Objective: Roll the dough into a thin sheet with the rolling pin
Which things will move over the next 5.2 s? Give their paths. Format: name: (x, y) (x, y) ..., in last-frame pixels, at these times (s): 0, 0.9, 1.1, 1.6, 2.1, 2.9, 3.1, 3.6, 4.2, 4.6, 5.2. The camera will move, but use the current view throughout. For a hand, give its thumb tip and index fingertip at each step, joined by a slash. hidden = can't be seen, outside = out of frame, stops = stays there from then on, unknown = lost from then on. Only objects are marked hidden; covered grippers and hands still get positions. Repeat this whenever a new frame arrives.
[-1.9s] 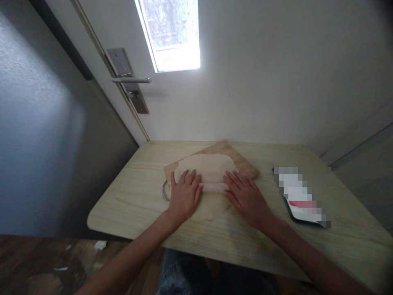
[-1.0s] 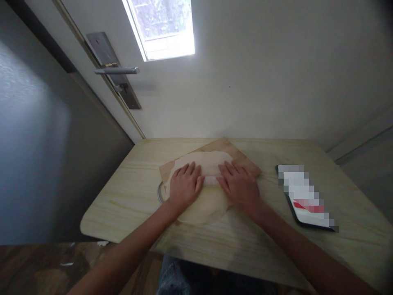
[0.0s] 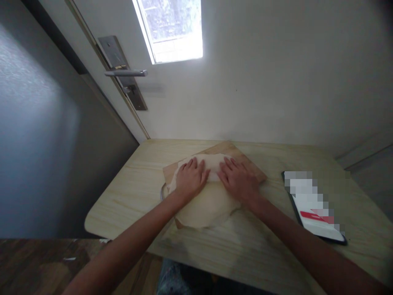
wooden rolling pin: (214, 176) (212, 159) (212, 156) (213, 164) (214, 163) (214, 165) (214, 165) (214, 160) (213, 157) stops
left hand: (208, 171)/(203, 161) (209, 152)/(203, 155) (207, 146)/(201, 153) (208, 158)/(204, 158) (208, 158)/(203, 158) (208, 161)/(204, 159) (209, 160)/(205, 154) (209, 155)/(203, 157) (208, 144)/(203, 150) (205, 148)/(202, 151) (205, 147)/(202, 151)
right hand: (219, 173)/(220, 164) (217, 153)/(219, 148) (218, 147)/(221, 148) (218, 160)/(220, 153) (219, 161)/(219, 157) (218, 163)/(219, 158) (217, 162)/(218, 156) (217, 156)/(219, 154) (217, 145)/(218, 146) (218, 148)/(219, 150) (218, 147)/(219, 150)

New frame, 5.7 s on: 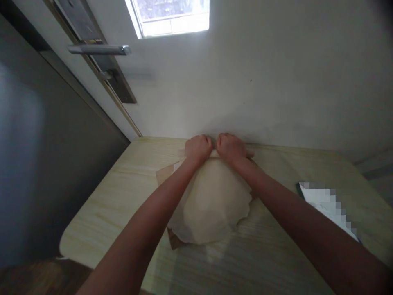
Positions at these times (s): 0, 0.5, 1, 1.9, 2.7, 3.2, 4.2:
left hand: (208, 138)/(204, 143) (207, 133)/(204, 137) (208, 147)/(203, 152) (210, 147)/(205, 150) (209, 139)/(204, 144) (208, 134)/(205, 139) (214, 156)/(207, 155)
right hand: (220, 138)/(221, 142) (217, 135)/(219, 138) (220, 147)/(221, 150) (220, 148)/(220, 150) (217, 140)/(219, 144) (215, 136)/(218, 139) (219, 157)/(217, 155)

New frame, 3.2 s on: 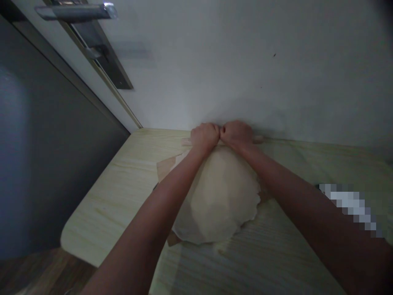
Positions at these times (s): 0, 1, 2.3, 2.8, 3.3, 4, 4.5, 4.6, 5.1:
wooden rolling pin: (221, 142) (223, 157) (222, 146) (222, 142) (222, 150) (224, 173) (225, 163) (223, 160) (222, 157)
left hand: (214, 126)/(210, 132) (220, 152)/(213, 150) (217, 133)/(211, 137) (216, 129)/(210, 133) (219, 142)/(213, 143) (222, 169)/(215, 166) (212, 155)/(208, 153) (212, 150)/(207, 148) (211, 133)/(208, 135)
right hand: (222, 128)/(225, 132) (226, 153)/(224, 150) (225, 137)/(225, 140) (223, 132)/(224, 136) (224, 145)/(224, 145) (228, 179)/(225, 171) (235, 161)/(233, 151) (234, 156)/(233, 144) (232, 140)/(235, 137)

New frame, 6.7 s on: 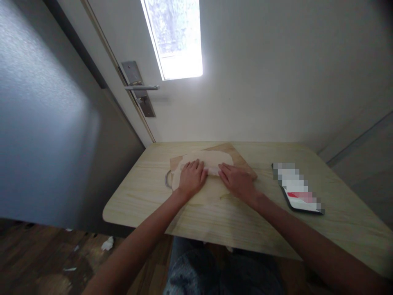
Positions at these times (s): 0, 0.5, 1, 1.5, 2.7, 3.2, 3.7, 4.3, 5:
wooden rolling pin: (213, 171) (214, 167) (213, 154) (213, 153) (211, 158) (211, 158) (212, 153) (211, 151) (212, 149)
left hand: (207, 170)/(204, 165) (208, 160)/(206, 161) (209, 147)/(205, 148) (207, 137)/(203, 142) (205, 154)/(203, 156) (205, 154)/(202, 153) (205, 148)/(203, 147) (204, 141)/(202, 144) (204, 136)/(202, 138)
right hand: (220, 173)/(218, 167) (219, 166)/(219, 161) (219, 149)/(219, 151) (217, 142)/(218, 146) (216, 157)/(216, 158) (215, 158)/(216, 158) (216, 149)/(217, 153) (215, 143)/(217, 147) (213, 138)/(216, 143)

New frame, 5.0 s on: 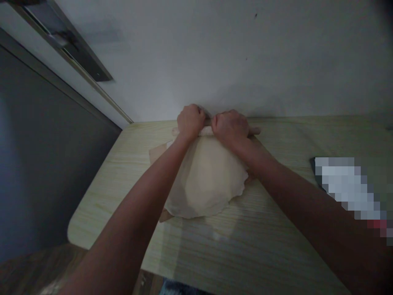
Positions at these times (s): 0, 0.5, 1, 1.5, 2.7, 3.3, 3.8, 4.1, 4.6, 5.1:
wooden rolling pin: (212, 131) (212, 133) (211, 143) (213, 158) (212, 139) (212, 134) (212, 134) (212, 137) (209, 149) (207, 156)
left hand: (199, 110)/(196, 113) (199, 117)/(196, 122) (202, 138)/(197, 138) (204, 158)/(196, 156) (199, 127)/(195, 125) (198, 109)/(195, 113) (198, 113)/(195, 115) (198, 120)/(194, 124) (196, 143)/(194, 143) (195, 156)/(191, 142)
right hand: (214, 115)/(218, 122) (214, 123)/(217, 127) (213, 144)/(215, 138) (218, 160)/(221, 158) (217, 124)/(219, 123) (212, 112)/(215, 116) (209, 114)/(216, 121) (210, 125)/(215, 129) (207, 149)/(211, 144) (214, 155)/(216, 149)

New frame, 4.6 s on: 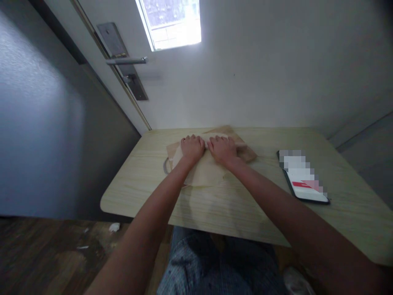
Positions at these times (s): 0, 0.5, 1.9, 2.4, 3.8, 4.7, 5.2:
wooden rolling pin: (210, 145) (209, 149) (211, 136) (211, 134) (209, 142) stops
left hand: (202, 140)/(199, 142) (202, 147)/(198, 140) (200, 125)/(196, 129) (200, 122)/(198, 122) (200, 140)/(198, 136) (200, 137)/(198, 136) (200, 136)/(199, 139)
right hand: (209, 143)/(211, 142) (214, 147)/(215, 146) (213, 125)/(216, 129) (213, 120)/(216, 122) (212, 141)/(214, 143) (213, 138)/(215, 141) (212, 138)/(215, 140)

